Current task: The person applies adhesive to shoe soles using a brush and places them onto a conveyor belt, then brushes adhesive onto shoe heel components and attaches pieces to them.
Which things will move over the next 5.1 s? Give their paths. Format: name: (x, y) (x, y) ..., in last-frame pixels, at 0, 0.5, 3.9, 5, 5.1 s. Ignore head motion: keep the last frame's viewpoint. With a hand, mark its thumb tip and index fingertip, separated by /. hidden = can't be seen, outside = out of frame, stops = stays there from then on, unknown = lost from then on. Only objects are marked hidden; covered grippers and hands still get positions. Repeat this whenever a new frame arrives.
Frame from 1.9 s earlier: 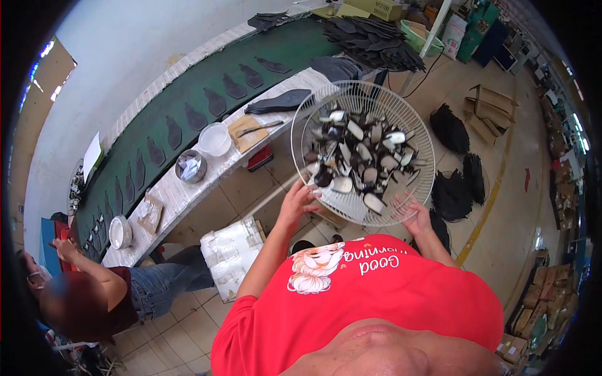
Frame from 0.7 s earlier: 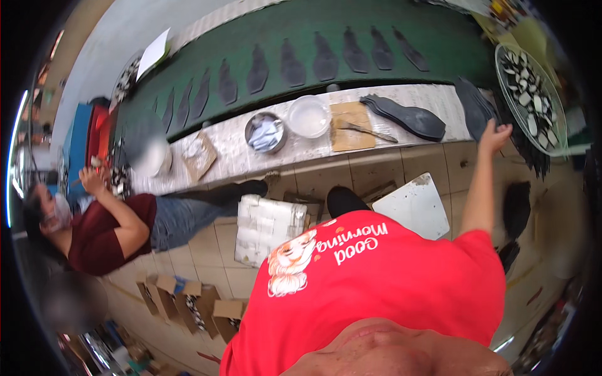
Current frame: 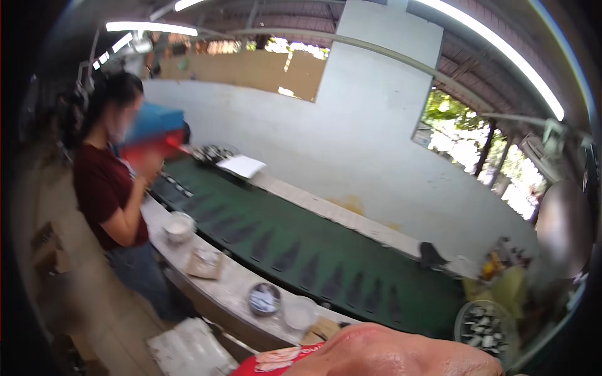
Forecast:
left hand: (303, 276)/(305, 274) (188, 332)/(188, 335) (451, 373)/(473, 346) (429, 340)/(425, 298) (400, 336)/(398, 303)
right hand: (363, 336)/(376, 329) (367, 333)/(375, 320) (495, 302)/(493, 293) (487, 317)/(483, 319) (485, 323)/(481, 326)

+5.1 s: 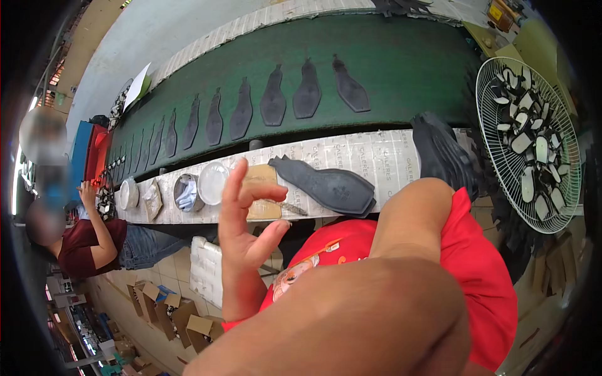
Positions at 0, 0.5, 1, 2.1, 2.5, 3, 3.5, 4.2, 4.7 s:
glue brush: (292, 208) (292, 208) (250, 223) (142, 257) (153, 247) (159, 224) (174, 208) (208, 242) (211, 241)
black shoe sole: hidden hidden hidden (436, 157) (417, 143) (343, 154) (315, 177) stops
left hand: (286, 224)/(239, 159) (262, 211)/(258, 194) (267, 206)/(270, 198) (202, 214)/(196, 202) (206, 197)/(205, 190) (209, 182)/(209, 181) (217, 174)/(216, 179) (263, 190)/(258, 185) (267, 195)/(264, 189)
right hand: outside (286, 203)/(278, 191) (286, 188)/(282, 185) (427, 162)/(438, 135) (406, 135)/(420, 113) (327, 157)/(324, 124) (301, 174)/(299, 143) (289, 180)/(280, 158) (292, 180)/(285, 161)

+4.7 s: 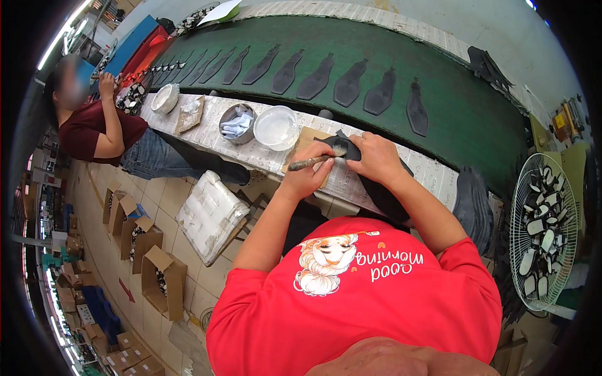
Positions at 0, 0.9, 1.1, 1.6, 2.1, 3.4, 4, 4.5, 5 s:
glue brush: (315, 160) (286, 158) (293, 159) (283, 149) (296, 145) (250, 167) (248, 172) (248, 131) (268, 115)
black shoe sole: (372, 171) (372, 174) (372, 174) (370, 170) (369, 174) (432, 121) (441, 128) stops
left hand: (329, 160)/(330, 154) (308, 161)/(308, 155) (306, 158)/(306, 154) (291, 163)/(299, 158) (304, 158)/(313, 154) (270, 166)/(268, 156) (262, 169)/(263, 161) (264, 128)/(265, 129) (282, 118)/(279, 122)
right hand: (353, 161)/(354, 142) (355, 164)/(355, 143) (356, 166)/(356, 145) (359, 179)/(354, 156) (359, 187)/(353, 162) (421, 105)/(437, 104) (409, 123)/(426, 111) (358, 179)/(371, 156) (362, 168)/(373, 143)

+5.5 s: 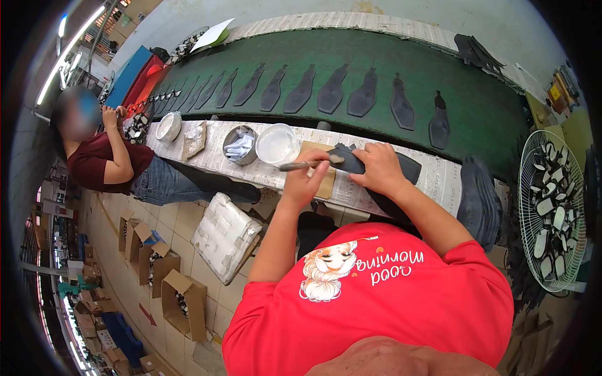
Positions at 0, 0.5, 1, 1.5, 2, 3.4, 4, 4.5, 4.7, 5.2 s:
glue brush: (310, 164) (322, 167) (300, 169) (276, 164) (302, 167) (336, 177) (263, 196) (264, 187) (264, 182) (253, 149)
black shoe sole: (378, 164) (382, 163) (380, 162) (383, 165) (381, 173) (389, 163) (470, 112) (461, 130) stops
left hand: (320, 159)/(322, 156) (334, 167)/(334, 163) (316, 166)/(318, 164) (296, 170)/(299, 167) (312, 174)/(318, 172) (349, 174)/(345, 172) (280, 191)/(282, 190) (279, 181)/(282, 181) (278, 175)/(283, 173) (266, 143)/(268, 146)
right hand: (354, 176)/(357, 155) (358, 174)/(361, 154) (361, 173)/(363, 151) (367, 179)/(366, 158) (365, 191)/(361, 169) (369, 171)/(374, 153) (458, 89)/(471, 98) (457, 112)/(472, 98) (465, 172)/(479, 161) (467, 176)/(479, 152)

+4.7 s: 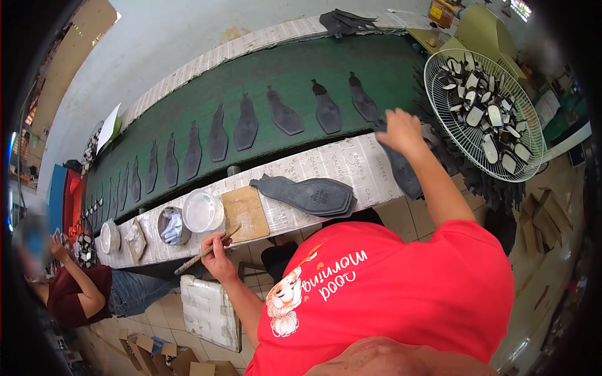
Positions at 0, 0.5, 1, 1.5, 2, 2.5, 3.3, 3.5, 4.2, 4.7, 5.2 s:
glue brush: (207, 251) (183, 227) (183, 210) (228, 214) (223, 211) (222, 219) (226, 212) (202, 214) (240, 207) (258, 218) (214, 265)
black shoe sole: hidden (384, 136) (297, 191) (293, 187) (299, 187) (296, 190) (296, 190) (293, 191) (295, 199) (287, 175) (359, 62)
left hand: (214, 239)/(218, 235) (190, 216)/(194, 217) (195, 202)/(200, 205) (245, 204)/(244, 204) (240, 199)/(241, 197) (230, 209)/(231, 208) (241, 214)/(244, 212) (223, 207)/(226, 204) (250, 207)/(253, 204) (268, 206)/(264, 207) (222, 251)/(225, 249)
right hand: (380, 137)/(388, 119) (383, 139)/(383, 111) (287, 185)/(282, 159) (275, 188)/(269, 169) (279, 185)/(271, 165) (280, 191)/(272, 172) (293, 204)/(277, 186) (294, 205)/(278, 187) (296, 214)/(281, 198) (285, 183)/(282, 163) (346, 64)/(358, 56)

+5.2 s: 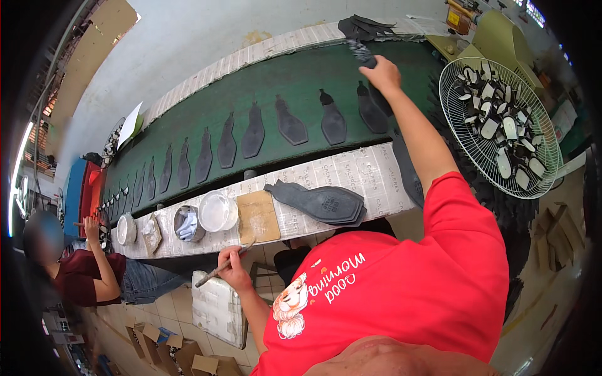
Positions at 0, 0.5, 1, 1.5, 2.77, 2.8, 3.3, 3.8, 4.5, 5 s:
glue brush: (224, 264) (227, 255) (238, 243) (224, 261) (217, 256) (217, 254) (223, 247) (219, 253) (222, 263) (195, 235)
black shoe sole: (373, 70) (389, 105) stops
stack of black shoe soles: (321, 202) (321, 202) (309, 200) (315, 208) (374, 174) stops
bunch of black shoe heels: hidden hidden hidden hidden hidden hidden (484, 129) (461, 93) (318, 191) (317, 192)
black shoe heel: hidden hidden hidden hidden hidden hidden hidden hidden (335, 175) (348, 135)
left hand: (232, 251)/(236, 249) (235, 238)/(234, 232) (244, 234)/(243, 230) (235, 247)/(234, 242) (224, 245)/(220, 239) (223, 245)/(219, 238) (232, 238)/(228, 232) (230, 243)/(227, 237) (230, 253)/(225, 246) (206, 223)/(206, 224)
right hand: (360, 72)/(373, 64) (297, 146)/(293, 123) (283, 219)/(278, 209) (298, 214)/(278, 184) (389, 144)/(397, 107) (411, 129)/(418, 95) (481, 132)/(484, 114) (466, 95)/(465, 90) (338, 184)/(327, 168) (350, 138)/(343, 126)

